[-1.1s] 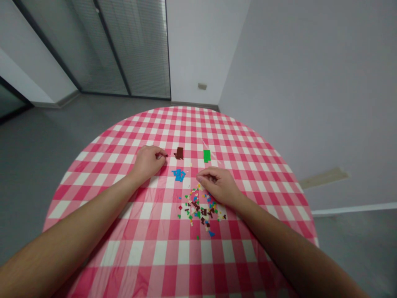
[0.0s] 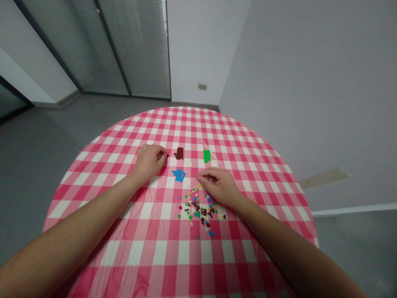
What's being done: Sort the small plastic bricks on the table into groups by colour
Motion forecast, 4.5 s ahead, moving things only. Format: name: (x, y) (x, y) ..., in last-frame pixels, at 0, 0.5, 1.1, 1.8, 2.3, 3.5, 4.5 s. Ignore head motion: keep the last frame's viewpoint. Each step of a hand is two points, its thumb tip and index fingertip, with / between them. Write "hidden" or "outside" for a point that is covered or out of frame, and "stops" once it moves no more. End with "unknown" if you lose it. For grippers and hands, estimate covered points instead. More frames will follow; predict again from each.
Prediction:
left hand: (165, 154)/(167, 155) (166, 157)/(169, 154) (169, 157)/(172, 157) (171, 158)/(175, 154) (171, 158)/(173, 153) (172, 159)/(174, 144) (173, 159)/(178, 147)

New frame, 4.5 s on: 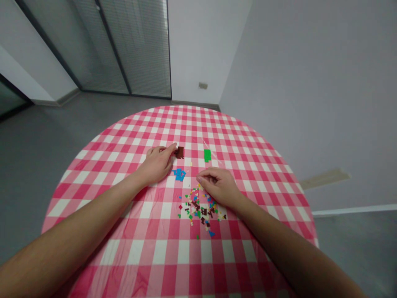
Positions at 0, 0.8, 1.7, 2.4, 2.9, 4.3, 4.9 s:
small cream brick: hidden hidden hidden hidden (200, 189) (197, 173) (195, 165)
left hand: (174, 158)/(178, 146) (173, 158)/(176, 145) (172, 158)/(176, 146) (183, 177)/(186, 179) (184, 183)/(189, 186) (181, 173)/(185, 175) (187, 184)/(189, 185)
right hand: (199, 178)/(197, 181) (199, 178)/(197, 181) (200, 177)/(197, 181) (203, 180)/(199, 181) (202, 191)/(201, 192) (205, 180)/(194, 171) (206, 176)/(196, 159)

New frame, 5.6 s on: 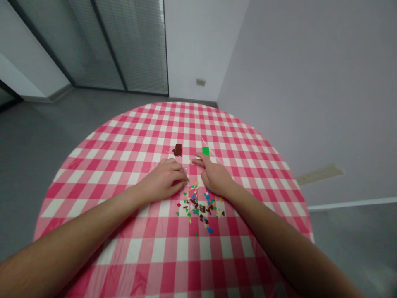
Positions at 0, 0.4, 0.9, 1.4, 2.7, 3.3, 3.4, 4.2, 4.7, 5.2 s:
left hand: (186, 181)/(187, 183) (186, 182)/(187, 183) (174, 164)/(178, 165) (180, 169)/(183, 169) (164, 172)/(162, 174) (169, 169)/(166, 173) (169, 169)/(166, 173) (163, 173)/(166, 174) (171, 185)/(173, 190) (182, 193)/(187, 196)
right hand: (205, 172)/(194, 154) (203, 172)/(195, 169) (210, 191)/(207, 194) (203, 187)/(204, 188) (180, 196)/(181, 199) (184, 184)/(183, 188) (186, 179)/(185, 183) (194, 182)/(188, 181) (193, 180)/(185, 176) (209, 179)/(199, 178)

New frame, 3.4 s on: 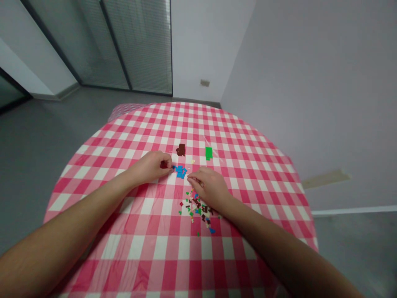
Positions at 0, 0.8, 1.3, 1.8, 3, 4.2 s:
left hand: (173, 168)/(169, 172) (166, 172)/(169, 173) (174, 184)/(176, 189) (185, 193)/(190, 196) stops
right hand: (189, 179)/(188, 183) (197, 182)/(191, 181) (196, 180)/(188, 176) (212, 179)/(202, 178) (208, 183)/(201, 181) (211, 180)/(200, 175)

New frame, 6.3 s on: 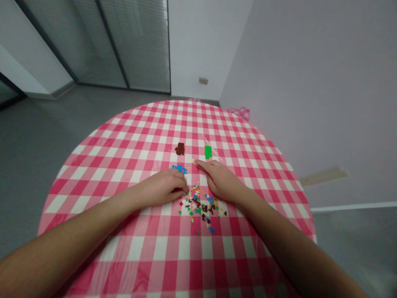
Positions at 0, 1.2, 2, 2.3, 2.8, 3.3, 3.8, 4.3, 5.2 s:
small cream brick: hidden (194, 180) (194, 181) (194, 181) (194, 184) (199, 165) (196, 163) stops
left hand: (186, 191)/(188, 197) (191, 180)/(191, 181) (193, 181)/(194, 183) (194, 182)/(192, 183) (195, 187)/(190, 187) (190, 176)/(185, 181) (189, 176)/(183, 181) (188, 177)/(182, 183) (188, 181)/(183, 187)
right hand: (209, 175)/(194, 162) (196, 181)/(199, 178) (195, 181)/(203, 176) (195, 183)/(203, 176) (195, 185)/(202, 176) (203, 169)/(197, 163) (203, 173)/(194, 163) (205, 170)/(193, 163) (214, 173)/(212, 179)

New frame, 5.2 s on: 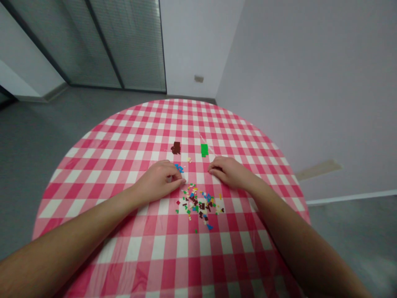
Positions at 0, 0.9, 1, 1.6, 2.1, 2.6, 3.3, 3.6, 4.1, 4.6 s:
tiny orange brick: (209, 171) (204, 161) stops
small orange brick: (220, 197) (220, 197) (220, 197) (220, 197) (220, 196) (210, 167) (206, 164) stops
left hand: (185, 179)/(180, 186) (185, 179)/(181, 186) (185, 180)/(181, 186) (185, 180)/(181, 186) (187, 181)/(181, 187) (188, 183)/(183, 188) (188, 182)/(183, 188) (189, 182)/(182, 188) (189, 185)/(184, 191) (185, 193)/(187, 197)
right hand: (210, 170)/(209, 176) (209, 168)/(202, 167) (210, 168)/(202, 164) (208, 166)/(201, 161) (224, 197)/(219, 198) (213, 167)/(211, 169) (207, 164)/(205, 164) (208, 166)/(205, 166) (205, 165)/(203, 165) (197, 189)/(195, 191)

